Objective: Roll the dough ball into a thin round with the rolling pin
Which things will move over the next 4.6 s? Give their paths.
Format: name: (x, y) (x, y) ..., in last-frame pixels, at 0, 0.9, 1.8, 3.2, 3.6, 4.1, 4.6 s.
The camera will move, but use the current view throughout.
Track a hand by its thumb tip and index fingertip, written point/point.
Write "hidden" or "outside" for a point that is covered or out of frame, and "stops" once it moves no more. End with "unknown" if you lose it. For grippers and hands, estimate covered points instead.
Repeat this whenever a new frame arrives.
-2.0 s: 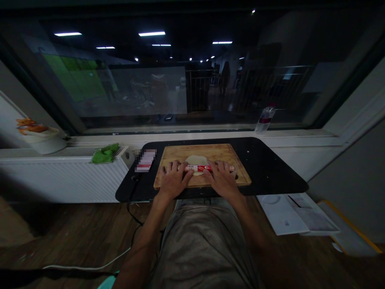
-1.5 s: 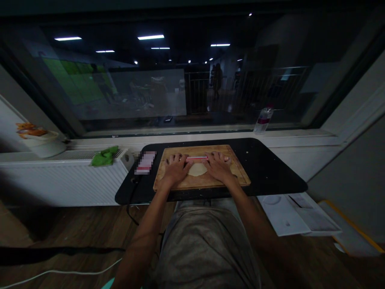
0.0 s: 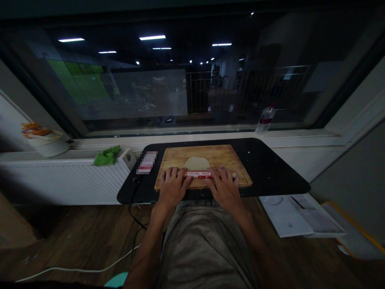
wooden rolling pin with red and white label: (199, 174) (199, 175) (199, 175) (197, 163) (198, 167) (200, 172) (198, 168)
left hand: (188, 176)/(187, 170) (189, 178)/(188, 169) (190, 175)/(189, 170) (186, 158)/(186, 160) (187, 163)/(186, 166) stops
right hand: (207, 178)/(207, 168) (208, 176)/(204, 166) (208, 173)/(205, 165) (203, 153)/(205, 152) (207, 160)/(207, 161) (212, 170)/(209, 163) (208, 158)/(206, 160)

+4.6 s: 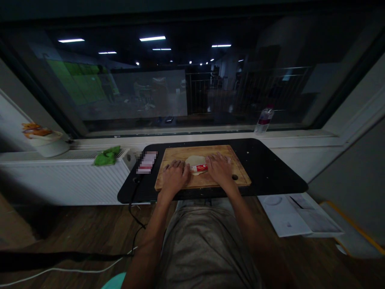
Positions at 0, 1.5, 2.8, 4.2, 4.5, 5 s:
left hand: (186, 164)/(186, 166) (188, 165)/(187, 168) (186, 164)/(186, 168) (187, 162)/(188, 161) (186, 157)/(186, 156) (185, 160)/(186, 163)
right hand: (207, 158)/(205, 160) (212, 165)/(209, 164) (212, 162)/(210, 163) (210, 156)/(210, 161) (208, 153)/(208, 157) (208, 157)/(210, 161)

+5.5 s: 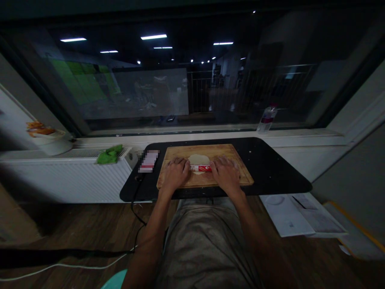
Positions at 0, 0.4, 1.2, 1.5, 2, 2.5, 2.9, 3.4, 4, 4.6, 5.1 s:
left hand: (187, 161)/(188, 164) (187, 161)/(188, 163) (187, 156)/(187, 158) (186, 158)/(186, 162) (185, 164)/(188, 166) (186, 169)/(189, 169) (185, 172)/(188, 169) (187, 171)/(189, 165) (187, 169)/(189, 166) (187, 168)/(189, 167) (188, 165)/(188, 165)
right hand: (212, 162)/(211, 162) (211, 160)/(211, 163) (210, 151)/(210, 155) (210, 153)/(212, 158) (212, 163)/(213, 165) (214, 170)/(212, 167) (215, 172)/(213, 168) (215, 170)/(212, 165) (214, 166)/(212, 168) (213, 165)/(214, 168) (213, 161)/(214, 165)

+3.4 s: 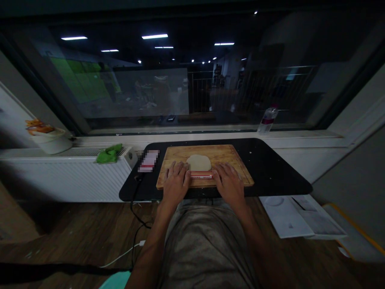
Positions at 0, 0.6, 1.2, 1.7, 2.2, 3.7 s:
wooden rolling pin with red and white label: (202, 175) (201, 174) (201, 174) (201, 171) (200, 163) (200, 157)
left hand: (187, 172)/(189, 165) (187, 169)/(189, 166) (187, 168)/(189, 167) (188, 165)/(188, 165) (187, 154)/(186, 157) (187, 154)/(187, 154)
right hand: (215, 171)/(213, 166) (214, 167)/(213, 168) (214, 165)/(214, 169) (213, 162)/(214, 166) (211, 152)/(213, 156) (211, 151)/(213, 153)

